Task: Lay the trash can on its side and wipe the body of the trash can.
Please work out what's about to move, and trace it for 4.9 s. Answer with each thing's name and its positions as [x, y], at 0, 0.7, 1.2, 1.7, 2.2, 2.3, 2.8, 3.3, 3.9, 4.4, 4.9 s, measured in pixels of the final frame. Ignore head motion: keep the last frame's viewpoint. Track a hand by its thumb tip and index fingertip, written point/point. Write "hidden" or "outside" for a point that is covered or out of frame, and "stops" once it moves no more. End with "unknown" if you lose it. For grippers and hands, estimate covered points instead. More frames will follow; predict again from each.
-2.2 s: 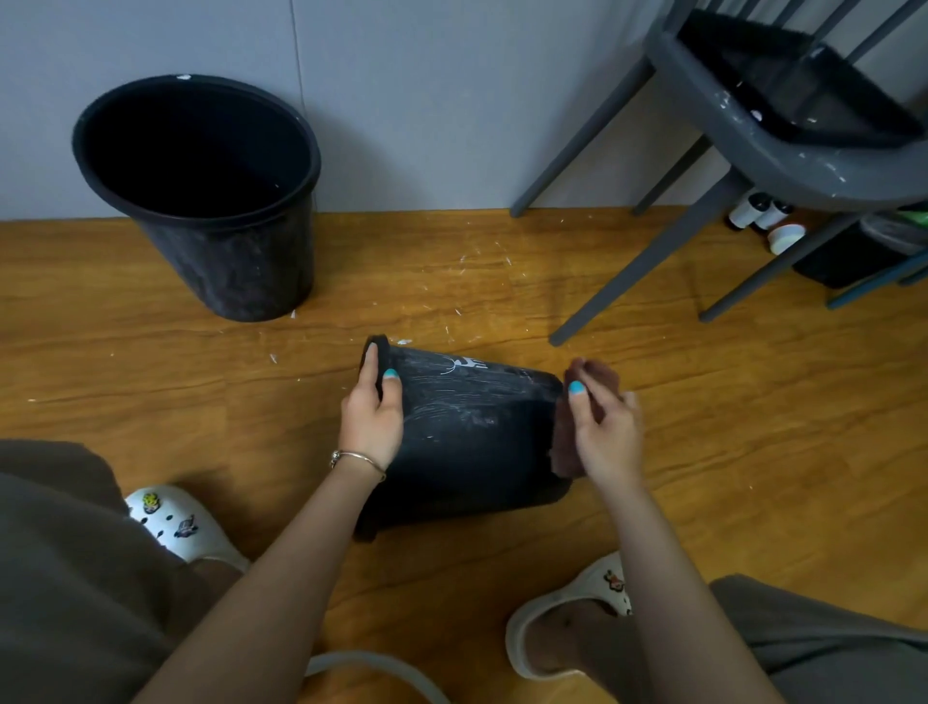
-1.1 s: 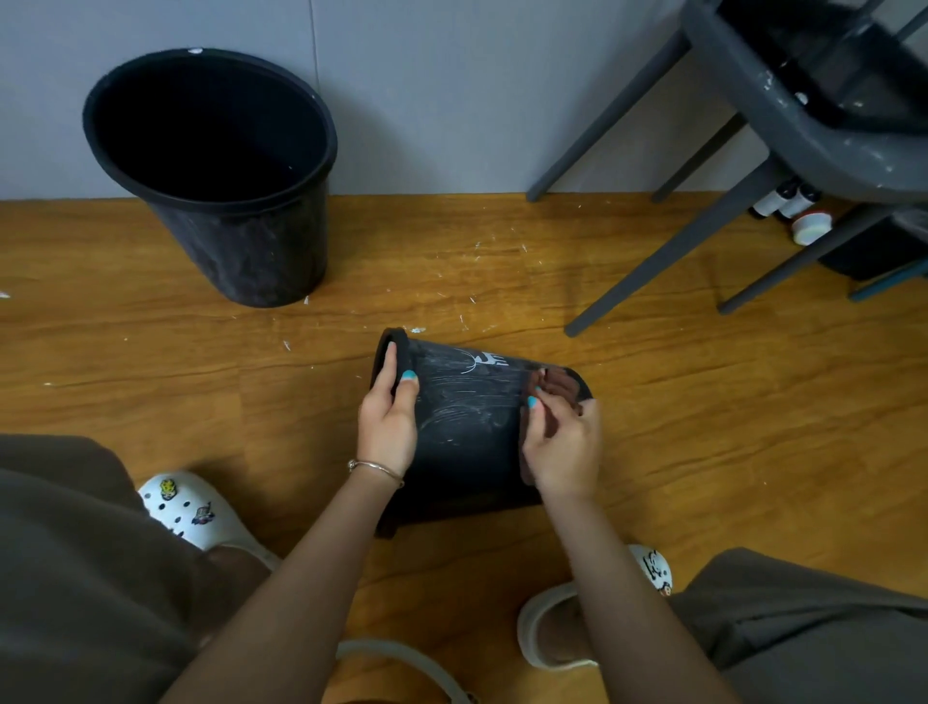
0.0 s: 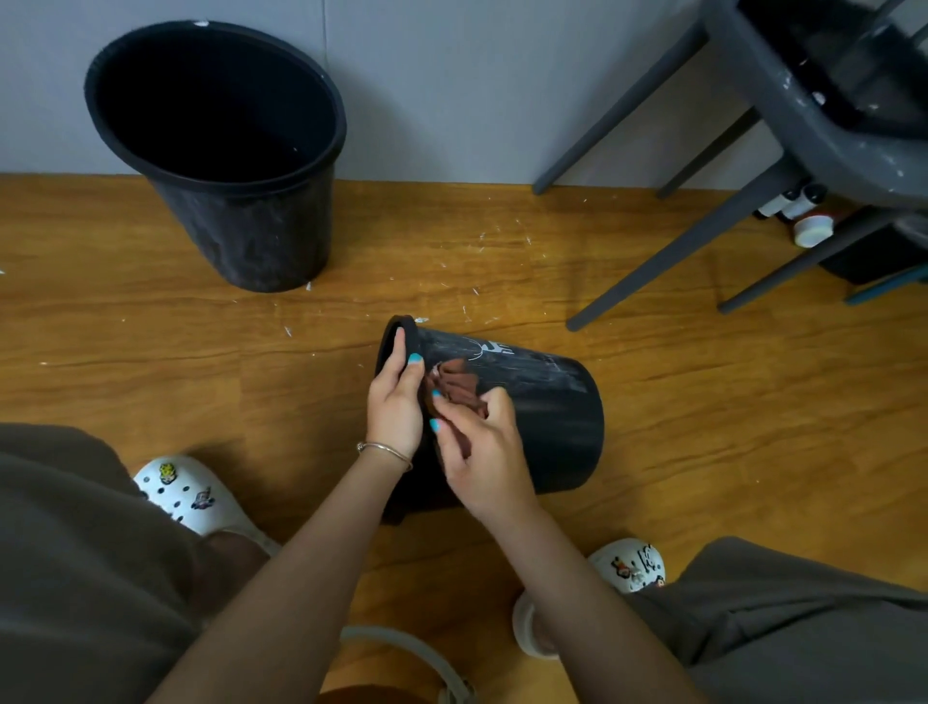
black trash can with white deer print: [487, 418] [486, 424] [486, 430] [487, 430] [487, 435] [486, 434] [488, 438] [490, 444] [486, 423] [486, 406] [481, 393]
reddish-brown cloth: [454, 398] [448, 369] [443, 370] [445, 379] [455, 406] [496, 404] [519, 405] [503, 407] [501, 415] [444, 426] [439, 409]
left hand: [415, 366]/[401, 333] [414, 375]/[401, 339] [411, 385]/[401, 350] [407, 373]/[400, 340] [407, 381]/[398, 345] [410, 382]/[400, 348] [413, 383]/[402, 347] [414, 381]/[410, 359] [423, 370]/[399, 329] [415, 331]/[394, 300] [411, 314]/[392, 285]
right hand: [440, 423]/[439, 397] [432, 379]/[429, 361] [433, 385]/[426, 365] [436, 408]/[429, 380] [447, 435]/[440, 411] [488, 422]/[481, 401] [515, 419]/[510, 402] [495, 423]/[491, 404] [476, 427]/[481, 404] [422, 454]/[420, 422] [418, 438]/[415, 413]

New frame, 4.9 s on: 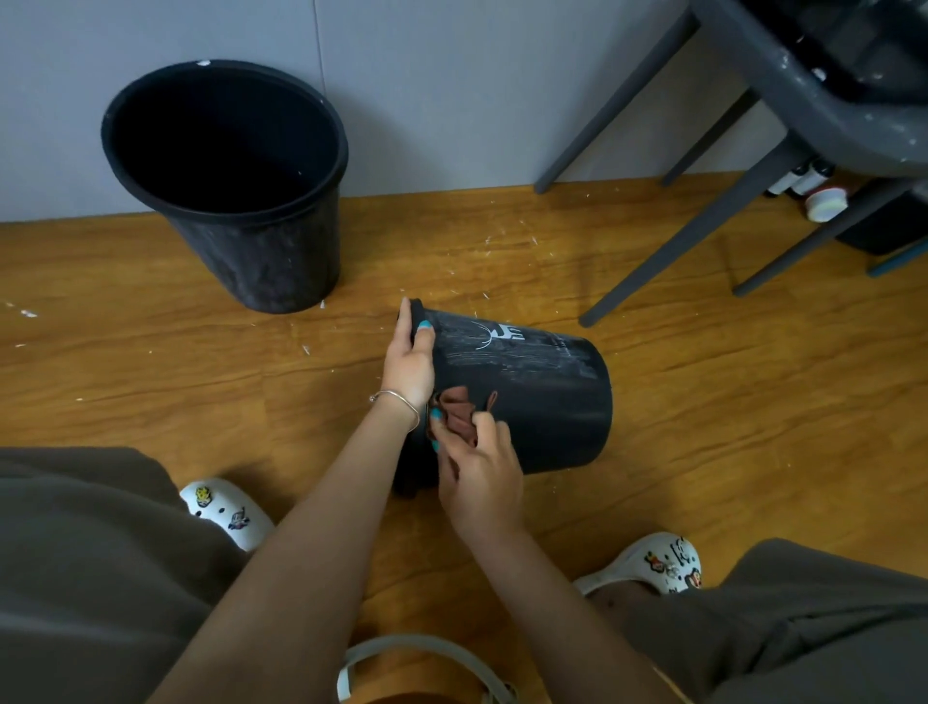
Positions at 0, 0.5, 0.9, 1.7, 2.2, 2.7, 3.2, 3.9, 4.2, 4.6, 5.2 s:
black trash can with white deer print: [500, 396] [498, 397] [498, 396] [508, 427] [506, 427] [505, 430] [504, 425] [503, 430] stops
reddish-brown cloth: [460, 415] [461, 425] [474, 427] [535, 409] [611, 409] [600, 400] [589, 401] [577, 407] [575, 408] [570, 414] [579, 416]
left hand: [425, 324]/[405, 297] [426, 327]/[407, 297] [428, 329]/[406, 300] [434, 349]/[407, 323] [434, 343]/[421, 321] [427, 352]/[419, 324] [429, 347]/[418, 320] [428, 352]/[412, 322] [427, 353]/[409, 323] [430, 356]/[411, 325] [436, 358]/[416, 325]
right hand: [442, 446]/[436, 421] [447, 461]/[435, 433] [465, 466]/[452, 437] [530, 404]/[543, 379] [616, 393]/[619, 383] [591, 400]/[598, 390] [584, 402]/[587, 390] [573, 411]/[575, 396] [569, 416]/[573, 401] [563, 420]/[567, 403] [574, 418]/[578, 401]

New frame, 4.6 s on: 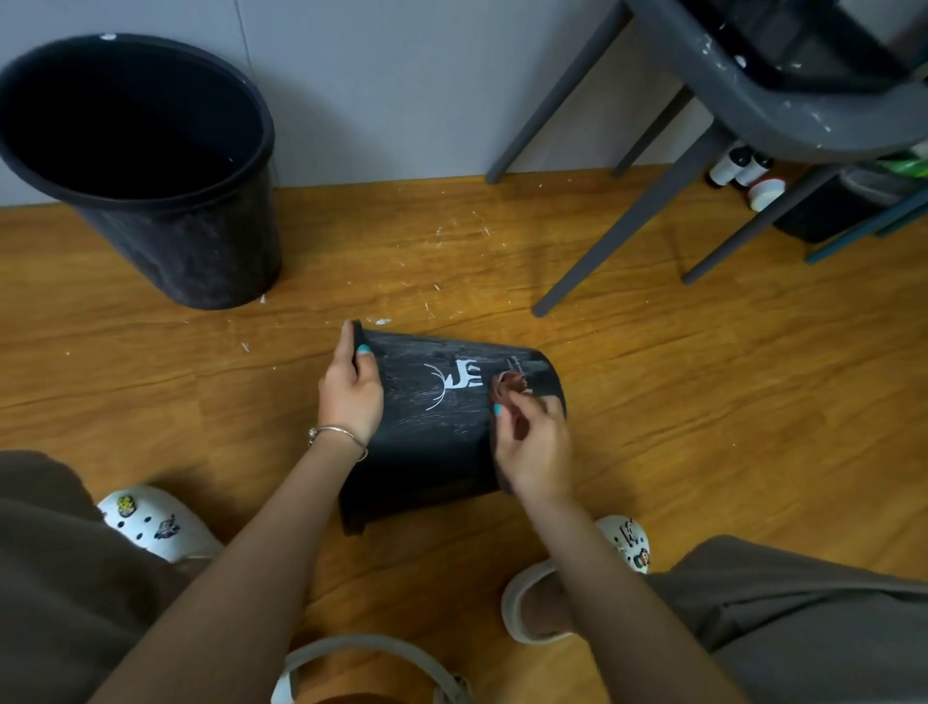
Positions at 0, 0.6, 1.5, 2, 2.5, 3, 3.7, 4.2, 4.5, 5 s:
black trash can with white deer print: [447, 422] [450, 422] [450, 425] [450, 424] [451, 415] [455, 413] [454, 412] [452, 410] [454, 406] [454, 403]
reddish-brown cloth: [510, 402] [520, 403] [525, 394] [518, 398] [524, 391] [469, 399] [486, 381] [401, 386] [441, 385] [403, 382]
right hand: [503, 408]/[509, 391] [515, 406]/[520, 389] [520, 389]/[537, 383] [519, 412]/[525, 392] [523, 385]/[531, 372] [464, 398]/[467, 377] [471, 382]/[480, 365] [393, 413]/[396, 385] [428, 395]/[436, 372] [398, 409]/[398, 375]

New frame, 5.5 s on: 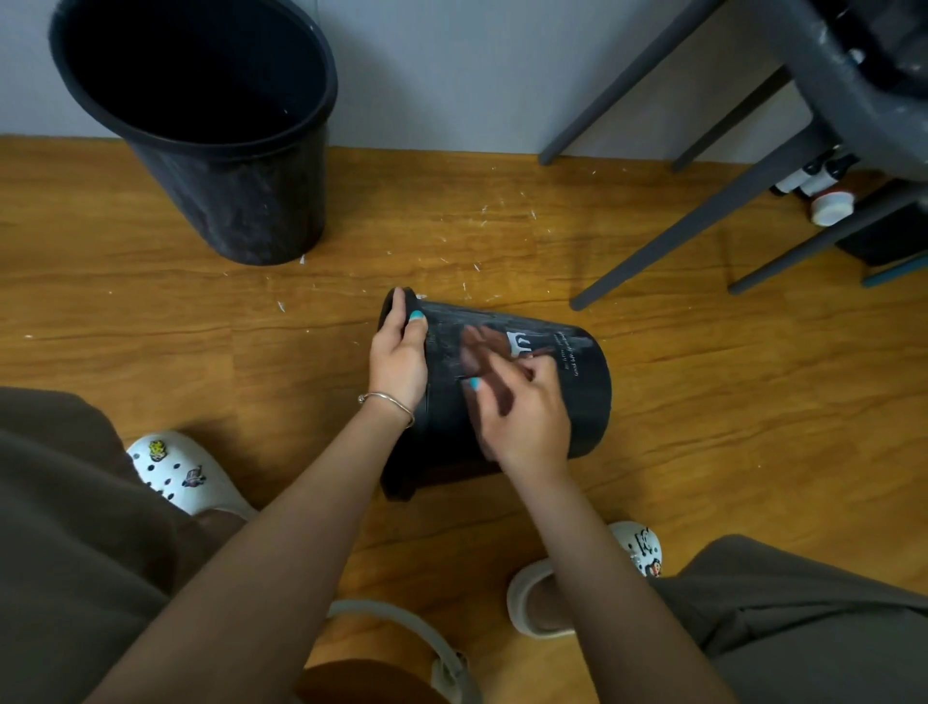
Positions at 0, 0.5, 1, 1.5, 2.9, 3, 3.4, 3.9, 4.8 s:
black trash can with white deer print: [493, 392] [495, 399] [491, 404] [490, 407] [493, 414] [494, 413] [493, 415] [491, 416] [491, 425]
reddish-brown cloth: [484, 366] [449, 376] [446, 395] [445, 381] [455, 351] [450, 352] [451, 357] [443, 361] [442, 371]
left hand: [420, 321]/[398, 291] [414, 330]/[403, 296] [413, 339]/[402, 303] [418, 347]/[408, 312] [420, 346]/[404, 311] [416, 347]/[403, 312] [418, 354]/[403, 320] [416, 353]/[405, 319] [412, 372]/[401, 333]
right hand: [481, 382]/[485, 351] [442, 385]/[449, 361] [440, 400]/[441, 376] [435, 367]/[442, 364] [435, 347]/[431, 338] [429, 345]/[428, 342] [429, 347]/[422, 343] [428, 360]/[421, 356] [430, 361]/[425, 355]

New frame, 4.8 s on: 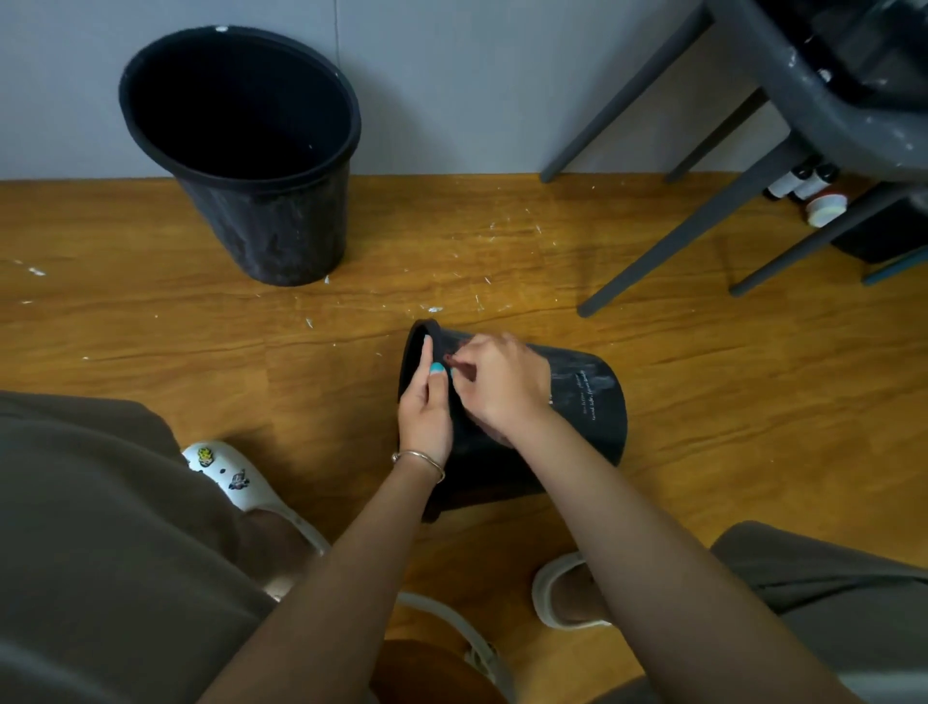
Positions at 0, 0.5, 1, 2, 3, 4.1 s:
reddish-brown cloth: [465, 372] [510, 388] [485, 378] [508, 384] [591, 404] [583, 412]
left hand: [438, 373]/[426, 339] [449, 354]/[434, 318] [432, 357]/[421, 325] [434, 341]/[415, 313] [441, 350]/[424, 319] [440, 351]/[424, 319]
right hand: [454, 362]/[449, 358] [502, 382]/[505, 364] [476, 385]/[483, 356] [495, 388]/[506, 388] [580, 398]/[582, 394] [578, 419]/[578, 408]

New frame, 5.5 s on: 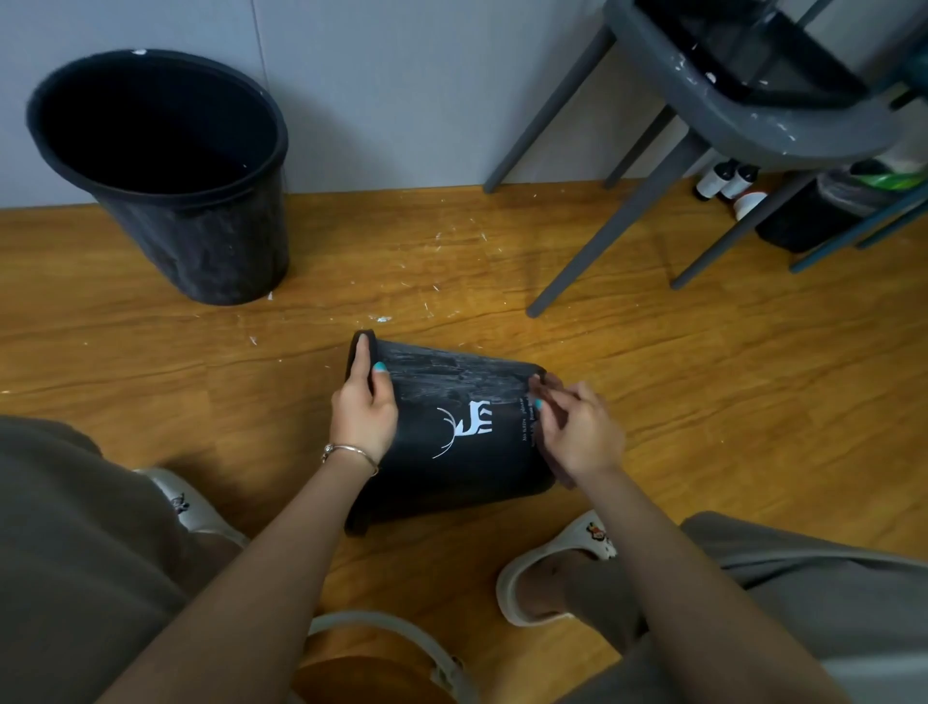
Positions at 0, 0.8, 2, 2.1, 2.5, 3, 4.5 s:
reddish-brown cloth: [551, 411] [578, 415] [557, 401] [558, 386] [554, 388] [560, 388] [486, 397]
left hand: [377, 367]/[359, 330] [383, 376]/[357, 336] [388, 357]/[370, 324] [388, 355]/[360, 320] [385, 333]/[376, 321] [379, 342]/[378, 314] [381, 352]/[375, 321]
right hand: [544, 403]/[545, 394] [570, 392]/[573, 390] [549, 382]/[561, 373] [555, 372]/[567, 362] [543, 382]/[557, 368] [552, 380]/[560, 370] [477, 408]/[487, 386]

